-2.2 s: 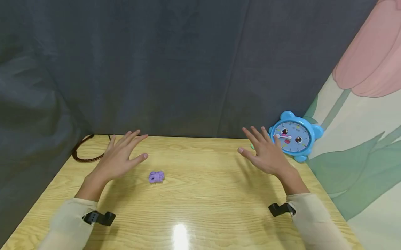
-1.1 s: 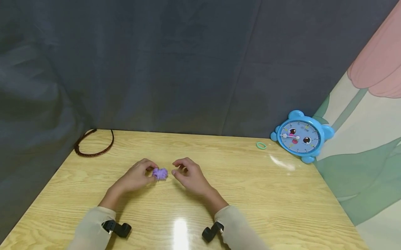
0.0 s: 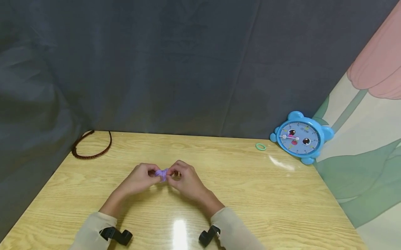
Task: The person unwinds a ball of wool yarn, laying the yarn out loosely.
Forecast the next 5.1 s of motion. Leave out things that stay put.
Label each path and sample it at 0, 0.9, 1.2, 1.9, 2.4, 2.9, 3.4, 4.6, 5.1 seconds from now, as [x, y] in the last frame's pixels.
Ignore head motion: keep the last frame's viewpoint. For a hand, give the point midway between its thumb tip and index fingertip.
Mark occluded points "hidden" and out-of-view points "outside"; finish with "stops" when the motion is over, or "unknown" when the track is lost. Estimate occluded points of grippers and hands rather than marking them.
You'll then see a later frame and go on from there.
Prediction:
purple yarn ball: [162, 174] [165, 172] [162, 172] [159, 170] [156, 165] [153, 164] [151, 165] [154, 171] [161, 165]
left hand: [167, 178] [167, 176] [163, 176] [160, 175] [157, 167] [154, 165] [152, 167] [155, 173] [163, 167]
right hand: [172, 177] [204, 171] [213, 170] [230, 170] [238, 168] [250, 165] [260, 165] [283, 169] [270, 164]

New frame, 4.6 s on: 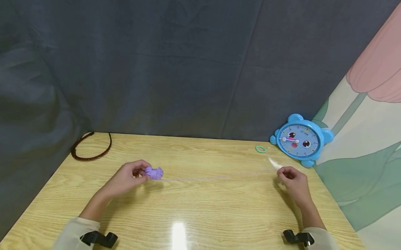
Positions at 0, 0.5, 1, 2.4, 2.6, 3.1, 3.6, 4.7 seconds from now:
purple yarn ball: [154, 173] [161, 167] [168, 164] [164, 163] [164, 164] [163, 163] [162, 164] [159, 162]
left hand: [155, 175] [163, 169] [169, 165] [164, 165] [164, 166] [164, 166] [163, 166] [160, 164]
right hand: [283, 172] [270, 166] [205, 167] [198, 168] [206, 164] [217, 165] [233, 163] [264, 153]

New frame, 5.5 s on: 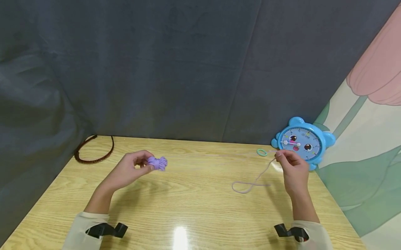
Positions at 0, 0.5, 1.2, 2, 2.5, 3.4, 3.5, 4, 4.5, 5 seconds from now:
right hand: [281, 152] [294, 152] [300, 154] [287, 158] [256, 157] [207, 164] [202, 167] [184, 177] [179, 184] [190, 177]

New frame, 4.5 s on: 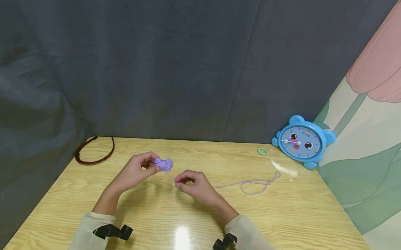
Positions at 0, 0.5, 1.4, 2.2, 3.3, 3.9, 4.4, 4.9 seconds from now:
right hand: [180, 183] [190, 177] [218, 161] [242, 154] [257, 149] [270, 154] [278, 154] [290, 152]

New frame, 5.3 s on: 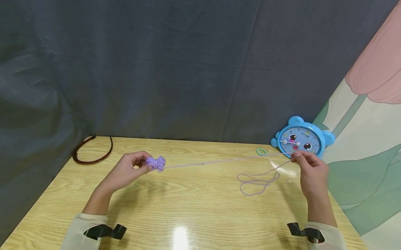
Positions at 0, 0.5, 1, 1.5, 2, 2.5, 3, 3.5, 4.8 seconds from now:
purple yarn ball: [156, 163] [152, 161] [148, 156] [142, 152] [152, 159] stops
left hand: [158, 166] [155, 164] [150, 159] [144, 155] [153, 160] stops
right hand: [299, 152] [302, 152] [306, 152] [305, 153] [301, 153] [250, 156] [209, 164] [181, 175] [194, 169]

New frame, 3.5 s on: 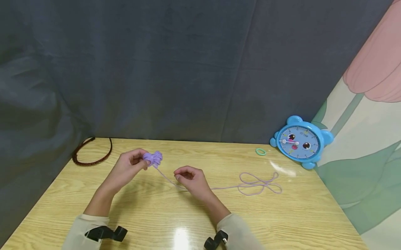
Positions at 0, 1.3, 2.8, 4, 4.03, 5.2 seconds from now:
right hand: [180, 175] [193, 169] [229, 153] [252, 145] [252, 144] [280, 144]

